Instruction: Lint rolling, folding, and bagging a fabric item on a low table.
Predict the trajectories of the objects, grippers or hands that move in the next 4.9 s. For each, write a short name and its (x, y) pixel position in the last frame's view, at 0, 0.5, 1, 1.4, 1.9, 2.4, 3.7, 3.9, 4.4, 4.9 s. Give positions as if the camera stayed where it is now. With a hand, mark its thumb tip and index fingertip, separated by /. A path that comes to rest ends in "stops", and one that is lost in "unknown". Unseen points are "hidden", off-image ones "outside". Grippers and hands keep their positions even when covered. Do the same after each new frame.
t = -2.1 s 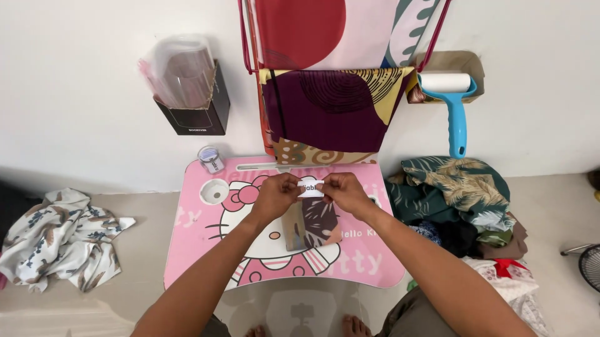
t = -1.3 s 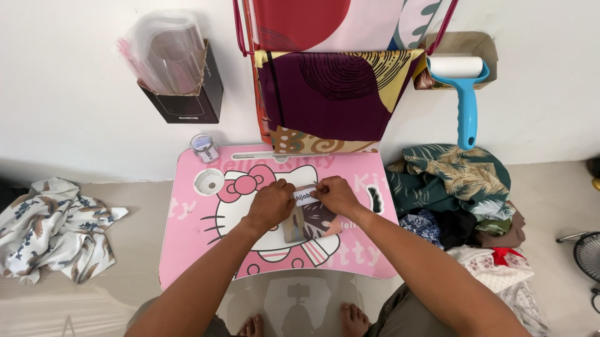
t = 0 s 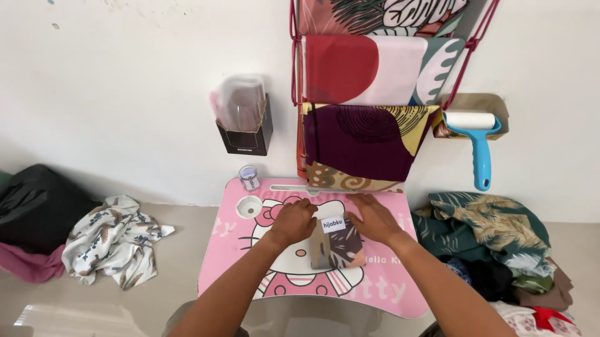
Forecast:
clear plastic bag: hidden hidden hidden hidden (299, 143) (331, 202) (308, 202) (306, 202) (296, 203) (287, 209)
left hand: (312, 220)/(314, 212) (313, 226)/(312, 218) (283, 154)/(281, 148) (250, 115)/(247, 112) (274, 154)/(270, 168) (310, 240)/(303, 240) (308, 198)/(307, 195) (307, 192)/(304, 192) (296, 188)/(294, 185) (285, 198)/(285, 195)
right hand: (349, 214)/(345, 198) (337, 228)/(336, 214) (341, 214)/(342, 201) (347, 211)/(346, 196) (353, 179)/(328, 184) (343, 195)/(339, 185) (323, 210)/(323, 199) (322, 212)/(321, 199) (336, 198)/(335, 195) (331, 225)/(323, 215)

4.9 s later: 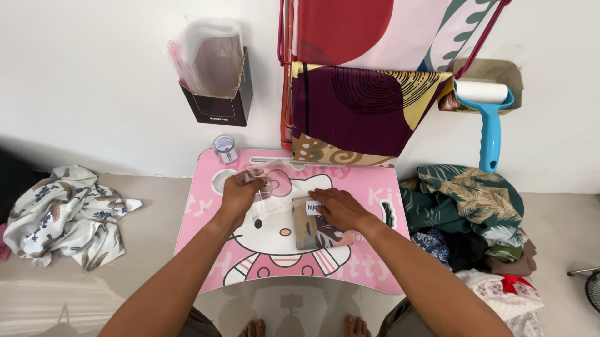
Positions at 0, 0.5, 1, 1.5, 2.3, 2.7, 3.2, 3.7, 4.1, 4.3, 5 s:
folded brown leaf-print fabric: (322, 224) (319, 233) (324, 229) (331, 222) (296, 228) (302, 233) (304, 241) (306, 240) (309, 211) (308, 222) (311, 209)
white hijabku label card: (316, 207) (318, 216) (331, 213) (339, 211) (302, 216) (309, 218) (311, 227) (312, 225) (322, 199) (320, 213) (322, 198)
clear plastic bag: (272, 192) (270, 205) (276, 229) (274, 249) (262, 250) (261, 233) (273, 245) stops
left hand: (268, 179)/(268, 175) (260, 222)/(260, 221) (270, 234)/(267, 238) (282, 262)/(279, 270) (247, 285)/(228, 282) (258, 233)/(263, 214) (266, 236)/(264, 213) (265, 236)/(264, 214) (276, 247)/(258, 225) (277, 247)/(257, 224) (279, 245)/(257, 219)
right hand: (319, 207)/(310, 195) (322, 219)/(322, 206) (333, 217)/(339, 207) (337, 213)/(338, 212) (300, 216)/(301, 211) (308, 221)/(310, 219) (307, 232)/(310, 231) (308, 232)/(307, 229) (319, 202)/(320, 199) (317, 212)/(319, 210) (320, 199)/(320, 194)

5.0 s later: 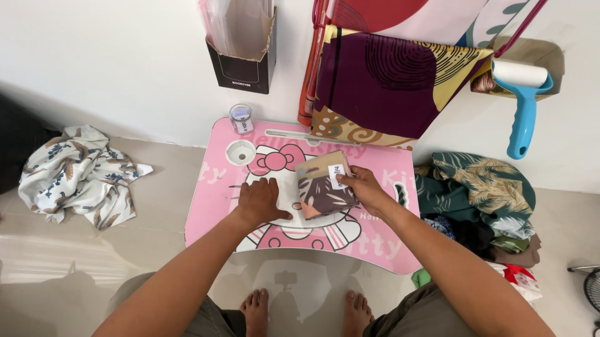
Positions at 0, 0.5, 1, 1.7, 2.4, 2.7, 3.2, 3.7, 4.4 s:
folded brown leaf-print fabric: (326, 185) (330, 195) (338, 196) (337, 178) (334, 176) (335, 175) (334, 175) (323, 181) (339, 190)
white hijabku label card: (337, 176) (343, 176) (342, 181) (337, 164) (335, 159) (334, 162) hidden hidden hidden
left hand: (291, 219)/(269, 192) (308, 171)/(316, 174) (339, 192)/(335, 183) (335, 174)/(330, 162) (334, 162)/(326, 160) (334, 172)/(328, 160) (320, 174)/(323, 155) (314, 179)/(317, 165) (321, 187)/(328, 155)
right hand: (335, 176)/(336, 172) (341, 178)/(334, 170) (355, 170)/(350, 157) (338, 170)/(345, 153) (341, 167)/(342, 158) (339, 169)/(342, 157) (346, 177)/(347, 154) (332, 221)/(323, 170) (346, 197)/(333, 171)

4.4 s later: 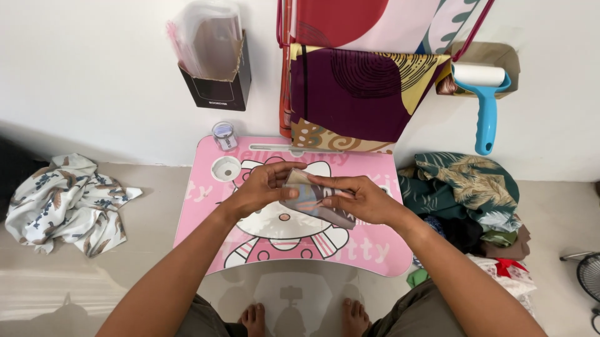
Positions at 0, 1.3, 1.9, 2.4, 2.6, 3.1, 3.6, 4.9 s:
folded brown leaf-print fabric: (317, 198) (337, 213) (333, 210) (328, 208) (335, 206) (341, 199) (356, 166) (310, 155)
clear plastic bag: (284, 220) (300, 211) (299, 213) (290, 208) (293, 200) (301, 187) (319, 153) (288, 148)
left hand: (299, 196)/(305, 166) (309, 226)/(306, 216) (304, 210)/(304, 211) (306, 202)/(306, 201) (312, 202)/(311, 203) (329, 212)/(327, 212) (328, 188)/(296, 162) (283, 151)/(286, 120)
right hand: (323, 204)/(309, 180) (344, 217)/(330, 209) (345, 221)/(332, 216) (341, 221)/(323, 219) (340, 213)/(326, 204) (346, 196)/(342, 162) (363, 188)/(357, 167) (340, 189)/(343, 158)

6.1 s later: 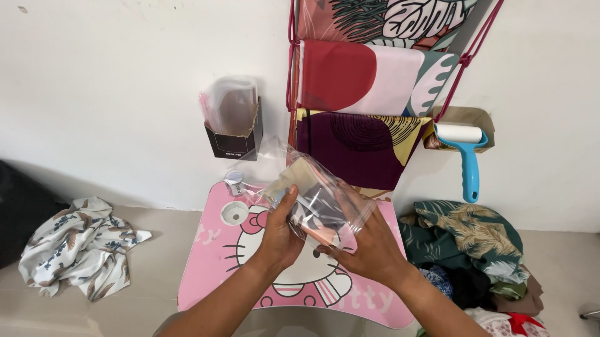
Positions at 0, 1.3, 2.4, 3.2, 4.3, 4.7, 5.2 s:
folded brown leaf-print fabric: (307, 199) (318, 213) (317, 214) (311, 206) (309, 210) stops
clear plastic bag: (300, 195) (307, 201) (317, 206) (309, 200) (312, 210) (309, 207) (314, 209)
left hand: (295, 187)/(310, 183) (313, 197)/(326, 203) (297, 191)/(323, 190) (296, 193)/(313, 193) (295, 192)/(303, 199) stops
right hand: (318, 249)/(337, 190) (326, 250)/(317, 214) (322, 253)/(309, 211) (324, 240)/(306, 212) (316, 250)/(310, 225) (325, 245)/(313, 211) (312, 258)/(310, 222)

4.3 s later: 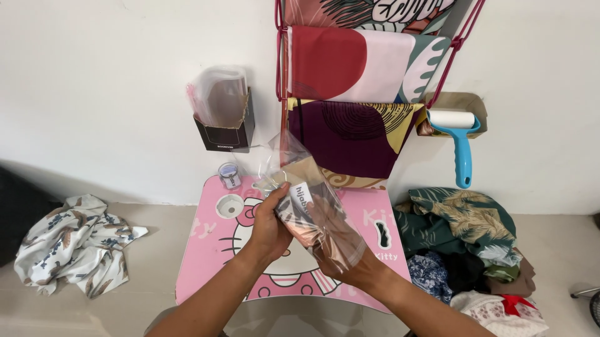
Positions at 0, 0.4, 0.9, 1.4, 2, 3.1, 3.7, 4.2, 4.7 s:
white hijabku label card: (303, 198) (309, 192) (307, 193) (310, 192) (314, 189) (319, 186) (319, 189) (319, 189) (321, 183)
clear plastic bag: (305, 200) (302, 198) (306, 199) (303, 200) (308, 200) (323, 208) (323, 214) (329, 223) (327, 217)
left hand: (287, 183)/(296, 190) (289, 186)/(300, 191) (286, 186)/(299, 191) (291, 187)/(304, 191) (301, 192)/(313, 188) (295, 187)/(305, 182) (285, 186)/(311, 181) (312, 207)/(312, 209) (297, 187)/(311, 180)
right hand: (310, 240)/(303, 216) (319, 235)/(305, 202) (306, 248)/(302, 213) (303, 250)/(296, 208) (313, 228)/(299, 202) (311, 221)/(305, 195) (328, 226)/(294, 212) (318, 221)/(318, 186) (327, 219)/(313, 194)

